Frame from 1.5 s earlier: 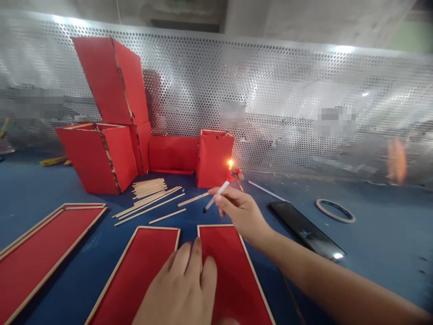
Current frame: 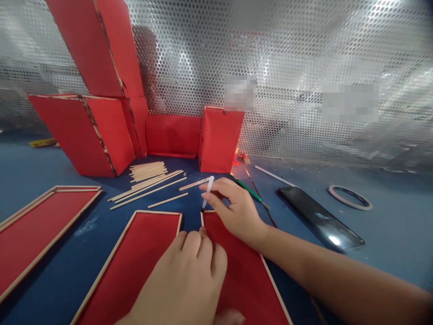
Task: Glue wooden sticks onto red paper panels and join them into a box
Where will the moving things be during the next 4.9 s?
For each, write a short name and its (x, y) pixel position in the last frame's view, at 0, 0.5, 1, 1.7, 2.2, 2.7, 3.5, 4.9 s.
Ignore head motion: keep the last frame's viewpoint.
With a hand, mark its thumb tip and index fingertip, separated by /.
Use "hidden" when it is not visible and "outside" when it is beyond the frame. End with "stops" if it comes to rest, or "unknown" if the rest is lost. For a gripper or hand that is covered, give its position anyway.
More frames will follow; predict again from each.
translucent glue stick with blackened tip: (208, 193) (212, 189) (213, 190) (214, 189) (234, 207) (224, 201) (222, 200) (223, 208)
left hand: (229, 303)/(214, 262) (233, 307)/(216, 258) (231, 305)/(215, 255) (230, 307)/(216, 258) (234, 310)/(216, 256) (231, 309)/(215, 256) (233, 310)/(216, 254) (235, 307)/(219, 251)
right hand: (205, 192)/(198, 193) (208, 186)/(204, 186) (205, 188)/(211, 195) (206, 189)/(214, 196) (233, 212)/(236, 210) (226, 202)/(224, 207) (223, 201)/(219, 203) (225, 207)/(221, 212)

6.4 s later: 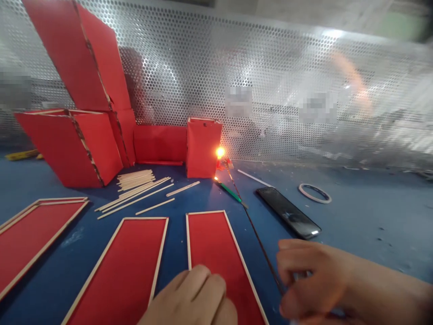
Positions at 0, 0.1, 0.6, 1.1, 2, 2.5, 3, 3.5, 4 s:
translucent glue stick with blackened tip: hidden hidden (283, 288) (285, 270) (263, 262) (263, 263) (266, 261) (279, 272) (274, 287)

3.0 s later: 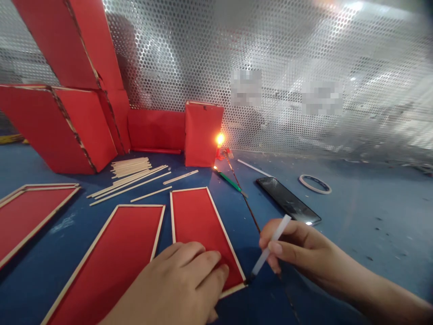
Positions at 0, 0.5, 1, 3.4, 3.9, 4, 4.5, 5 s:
translucent glue stick with blackened tip: (269, 249) (282, 260) (276, 275) (268, 269) (264, 267) (264, 267) (263, 266) (266, 273)
left hand: (215, 303)/(227, 271) (213, 290)/(236, 268) (212, 288)/(241, 264) unknown
right hand: (265, 244)/(261, 249) (272, 265)/(275, 266) (290, 279)/(287, 289) (267, 262)/(267, 280) (263, 263)/(257, 276) (263, 263)/(256, 275) (263, 265)/(251, 275) (265, 270)/(257, 281)

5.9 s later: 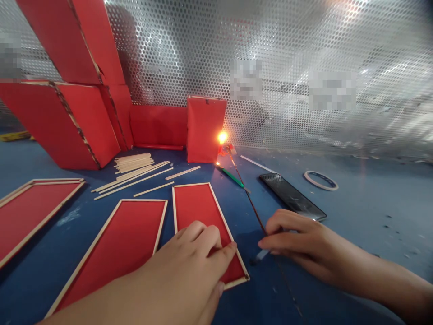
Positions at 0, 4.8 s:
translucent glue stick with blackened tip: (268, 250) (231, 144)
right hand: (274, 247)/(258, 252) (230, 142)/(231, 143)

